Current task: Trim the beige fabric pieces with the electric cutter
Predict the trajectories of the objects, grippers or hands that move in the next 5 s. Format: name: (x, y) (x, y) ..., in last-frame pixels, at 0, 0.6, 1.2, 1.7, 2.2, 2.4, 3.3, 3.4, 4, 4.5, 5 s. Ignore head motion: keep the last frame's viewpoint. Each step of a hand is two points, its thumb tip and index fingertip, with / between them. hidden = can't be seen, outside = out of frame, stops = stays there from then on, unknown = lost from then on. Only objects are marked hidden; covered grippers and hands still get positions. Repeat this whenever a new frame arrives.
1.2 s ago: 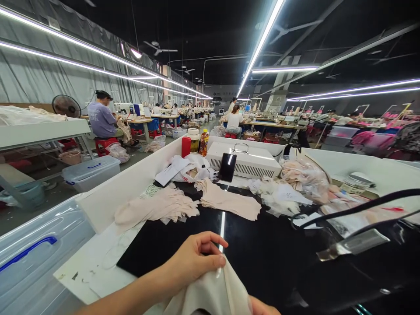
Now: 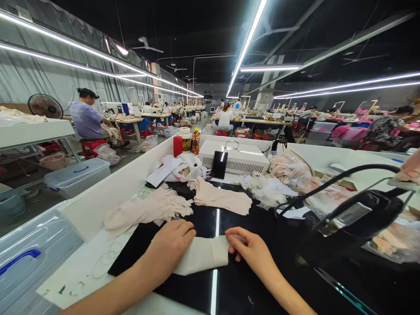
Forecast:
beige fabric piece: (200, 254) (191, 238) (199, 241) (184, 243) (193, 250) stops
black electric cutter: (348, 226) (348, 226) (348, 226) (348, 226) (359, 228) (363, 229) (336, 258) (333, 258) (335, 261) (337, 261) (338, 257)
left hand: (186, 241)/(195, 241) (202, 258)/(204, 256) (200, 246)/(202, 249) (210, 268)/(216, 258) (225, 290)/(235, 274) (227, 296)/(238, 278) (242, 293)/(237, 298) (242, 293)/(237, 297) (244, 293)/(237, 283) (245, 284)/(241, 284) (246, 286)/(240, 286)
right hand: (226, 235)/(224, 238) (228, 252)/(229, 257) (216, 256)/(220, 268) (251, 294)/outside unknown

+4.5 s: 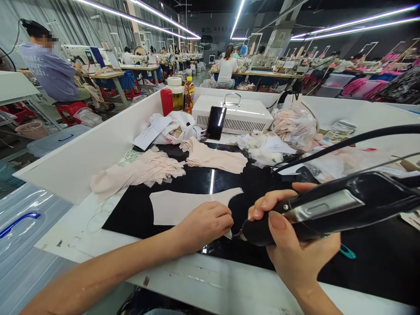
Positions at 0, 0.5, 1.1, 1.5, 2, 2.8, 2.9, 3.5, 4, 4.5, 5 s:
beige fabric piece: (188, 206) (188, 206) (189, 206) (188, 206) (187, 205) (182, 219) stops
black electric cutter: (326, 208) (327, 205) (323, 204) (325, 204) (332, 197) (339, 184) (338, 185) (338, 184) (345, 183) (336, 183) (345, 191)
left hand: (232, 227)/(228, 228) (232, 229)/(227, 229) (232, 229)/(228, 229) (232, 229)/(227, 229) (226, 223)/(227, 226) (240, 238)/(243, 230) (239, 240)/(244, 228) (232, 236)/(240, 224) stops
right hand: (266, 204)/(293, 188) (269, 203)/(298, 187) (264, 199)/(294, 186) (263, 197)/(294, 184) (266, 194)/(303, 179) (275, 183)/(310, 178) (273, 183)/(309, 179) (274, 182)/(313, 177) (276, 182)/(312, 181) (276, 183)/(307, 181) (277, 189)/(305, 187)

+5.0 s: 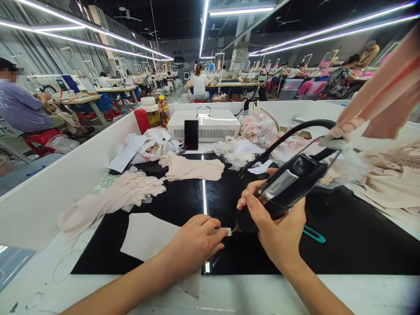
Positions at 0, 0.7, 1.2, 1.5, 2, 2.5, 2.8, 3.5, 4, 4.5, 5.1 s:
beige fabric piece: (166, 238) (167, 236) (166, 236) (167, 236) (167, 235) (166, 236) (166, 236) (166, 236) (171, 235) (171, 234) (176, 238)
black electric cutter: (283, 188) (295, 193) (278, 185) (269, 185) (284, 185) (282, 187) (283, 192) (291, 194) (306, 212) (315, 221) (319, 229)
left hand: (222, 246)/(228, 233) (208, 239)/(214, 239) (209, 238)/(215, 239) (210, 239)/(217, 239) (208, 238)/(216, 240) (206, 238)/(216, 239) (209, 239)/(216, 240) (204, 239)/(213, 237) (188, 247)/(206, 243) (187, 247)/(205, 246) (227, 284)/(220, 243)
right hand: (244, 193)/(264, 188) (248, 198)/(278, 179) (239, 188)/(265, 173) (233, 190)/(257, 174) (244, 188)/(268, 171) (244, 188)/(266, 175) (241, 196)/(265, 178) (247, 196)/(273, 179) (251, 211)/(284, 192) (252, 217)/(287, 199) (253, 224)/(288, 205)

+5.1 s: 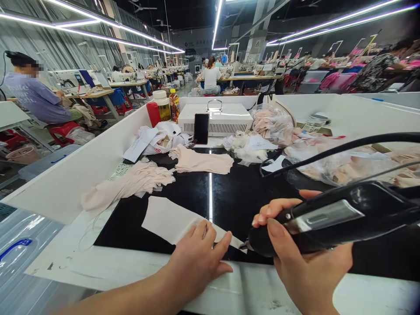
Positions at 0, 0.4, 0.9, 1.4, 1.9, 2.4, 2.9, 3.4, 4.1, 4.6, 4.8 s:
black electric cutter: (331, 220) (323, 219) (294, 192) (296, 195) (301, 205) (299, 210) (298, 212) (285, 195) (270, 185) (259, 181) (258, 180)
left hand: (230, 270)/(226, 233) (237, 290)/(232, 239) (238, 291)/(233, 239) (230, 278)/(224, 236) (220, 264)/(216, 240) (224, 279)/(223, 246) (226, 282)/(225, 246) (225, 282)/(226, 246) (227, 283)/(225, 247) stops
right hand: (261, 213)/(299, 197) (262, 211)/(298, 194) (245, 193)/(277, 177) (244, 195)/(275, 179) (245, 205)/(278, 188) (244, 207)/(277, 190) (245, 207)/(279, 192) (235, 197)/(266, 181) (227, 186)/(256, 173) (221, 185)/(249, 170) (220, 185)/(246, 170)

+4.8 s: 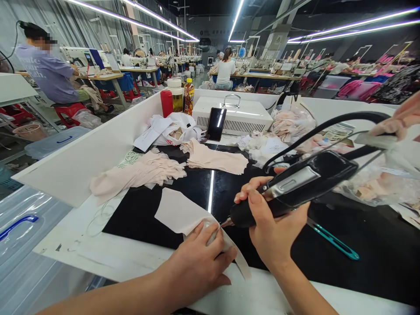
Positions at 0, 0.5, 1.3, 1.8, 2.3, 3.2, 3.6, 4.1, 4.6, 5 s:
beige fabric piece: (193, 218) (192, 218) (195, 211) (201, 218) (201, 217) (199, 215) (199, 214) (200, 212) (200, 222) (202, 222)
black electric cutter: (292, 186) (296, 190) (288, 186) (320, 196) (318, 211) (326, 215) (322, 201) (304, 193) (301, 195) (307, 201)
left hand: (231, 286)/(234, 249) (231, 282)/(233, 247) (207, 237)/(216, 238) (200, 237)/(201, 235) (199, 234)/(197, 238) (218, 244)/(222, 241) (217, 246)/(222, 242) (216, 246)/(224, 241) (226, 272)/(227, 249) (225, 254)/(220, 243)
right hand: (244, 186)/(275, 174) (250, 187)/(281, 176) (249, 184)/(275, 174) (268, 192)/(296, 179) (262, 207)/(292, 191) (266, 210)/(295, 193) (262, 197)/(295, 184) (252, 189)/(282, 179) (249, 192)/(278, 180) (251, 198)/(280, 186)

